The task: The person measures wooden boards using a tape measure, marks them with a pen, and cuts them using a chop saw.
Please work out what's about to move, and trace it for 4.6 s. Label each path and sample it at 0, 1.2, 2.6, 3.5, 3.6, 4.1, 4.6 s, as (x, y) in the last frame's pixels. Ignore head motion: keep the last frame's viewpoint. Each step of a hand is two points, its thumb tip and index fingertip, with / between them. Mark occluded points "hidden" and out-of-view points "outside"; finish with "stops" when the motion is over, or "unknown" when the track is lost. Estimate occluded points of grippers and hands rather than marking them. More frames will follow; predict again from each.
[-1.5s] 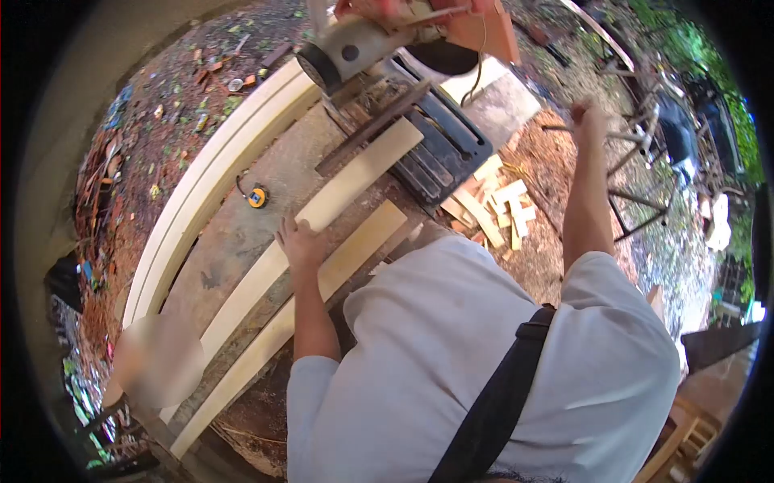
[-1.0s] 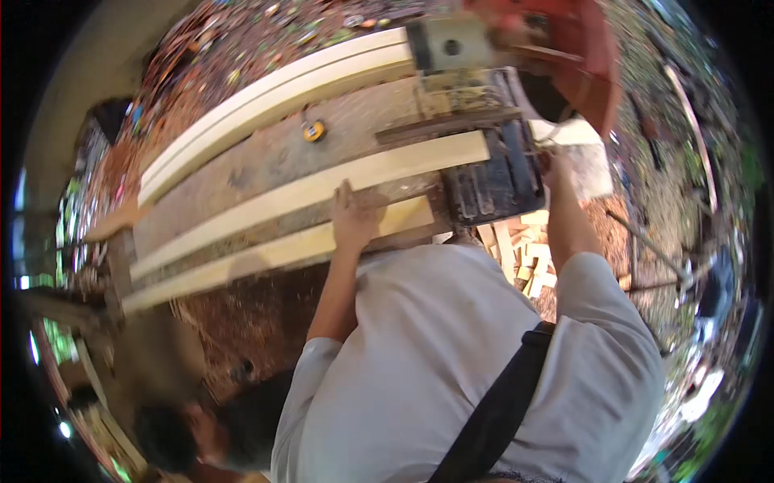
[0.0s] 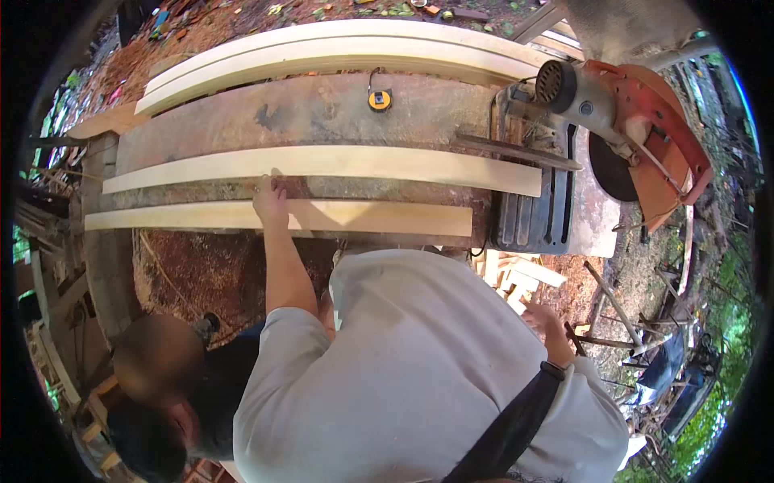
long pale wooden board: (308, 161) (271, 79) (367, 36) (373, 28) stops
white pen: hidden hidden (438, 36) (389, 77) (375, 159) (418, 203) (417, 205)
left hand: (266, 176)/(270, 177) (151, 122)/(155, 117) (268, 38)/(255, 43) (305, 72)/(305, 65) (322, 98)/(320, 95) (341, 111)/(324, 105) (339, 122)/(321, 113)
right hand: (526, 300)/(523, 311) (455, 52)/(460, 22) (434, 46)/(441, 23) (379, 69)/(393, 61) (373, 148)/(383, 136) (419, 196)/(426, 195) (420, 202)/(428, 200)

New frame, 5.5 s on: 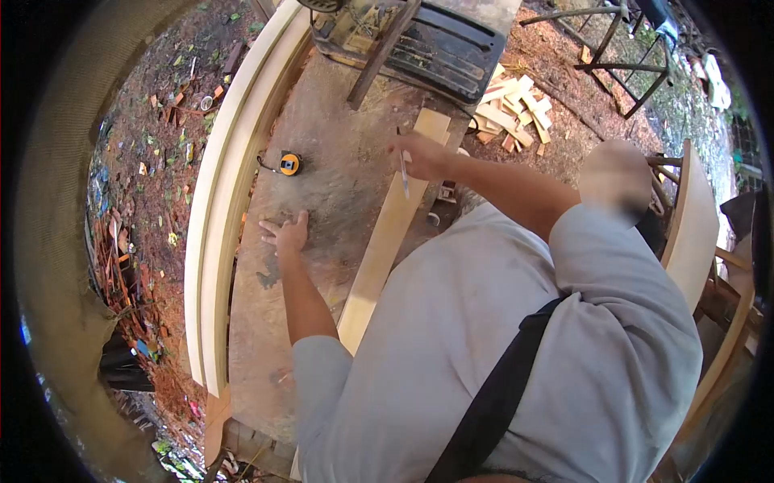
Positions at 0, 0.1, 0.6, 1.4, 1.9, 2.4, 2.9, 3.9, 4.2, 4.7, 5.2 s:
long pale wooden board: (357, 316) (357, 316) (360, 307) (358, 309) (366, 277) (336, 229) (327, 236) (322, 233) (323, 229) (323, 227) (327, 215)
white pen: (403, 169) (412, 176) (418, 174) (429, 173) (436, 133) (443, 94) (432, 95) (411, 79) (408, 7) outside outside
red chop saw: (324, 5) (324, 5) (324, 5) (324, 5) (324, 5) (324, 5) (324, 5) (324, 5) outside outside outside
left hand: (302, 213)/(289, 222) (308, 219)/(291, 226) (377, 228)/(356, 234) (363, 272)/(360, 269) (350, 322)/(342, 309) (325, 273)/(323, 273) (326, 259)/(318, 258) (368, 176)/(345, 177) (387, 127)/(363, 137) (388, 122)/(365, 133) (397, 111)/(371, 116)
right hand: (399, 165)/(393, 154) (404, 169)/(398, 156) (466, 133)/(465, 128) (411, 160)/(402, 158) (448, 107)/(425, 103) (423, 81)/(411, 65) (413, 84)/(408, 71) (410, 71)/(391, 70) outside outside outside

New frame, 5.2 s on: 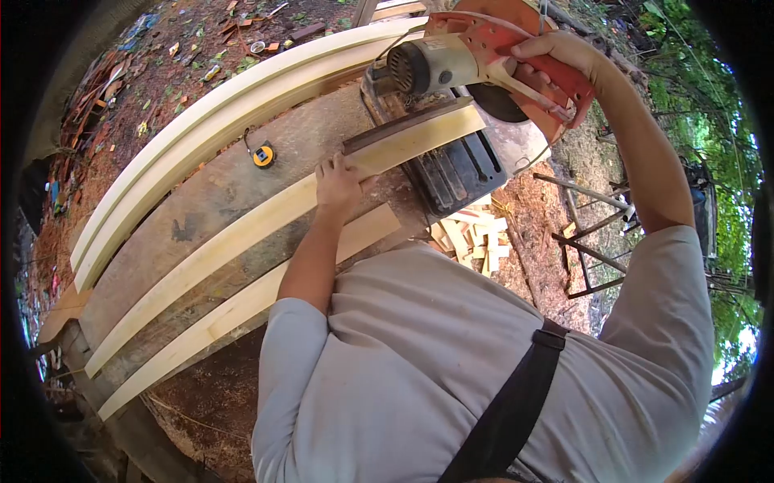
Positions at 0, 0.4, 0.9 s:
white pen: (543, 13) (551, 38) (555, 54)
red chop saw: (493, 63) (492, 74) (492, 84)
right hand: (516, 51)/(515, 61) (524, 82)/(524, 88) (525, 97)/(530, 106)

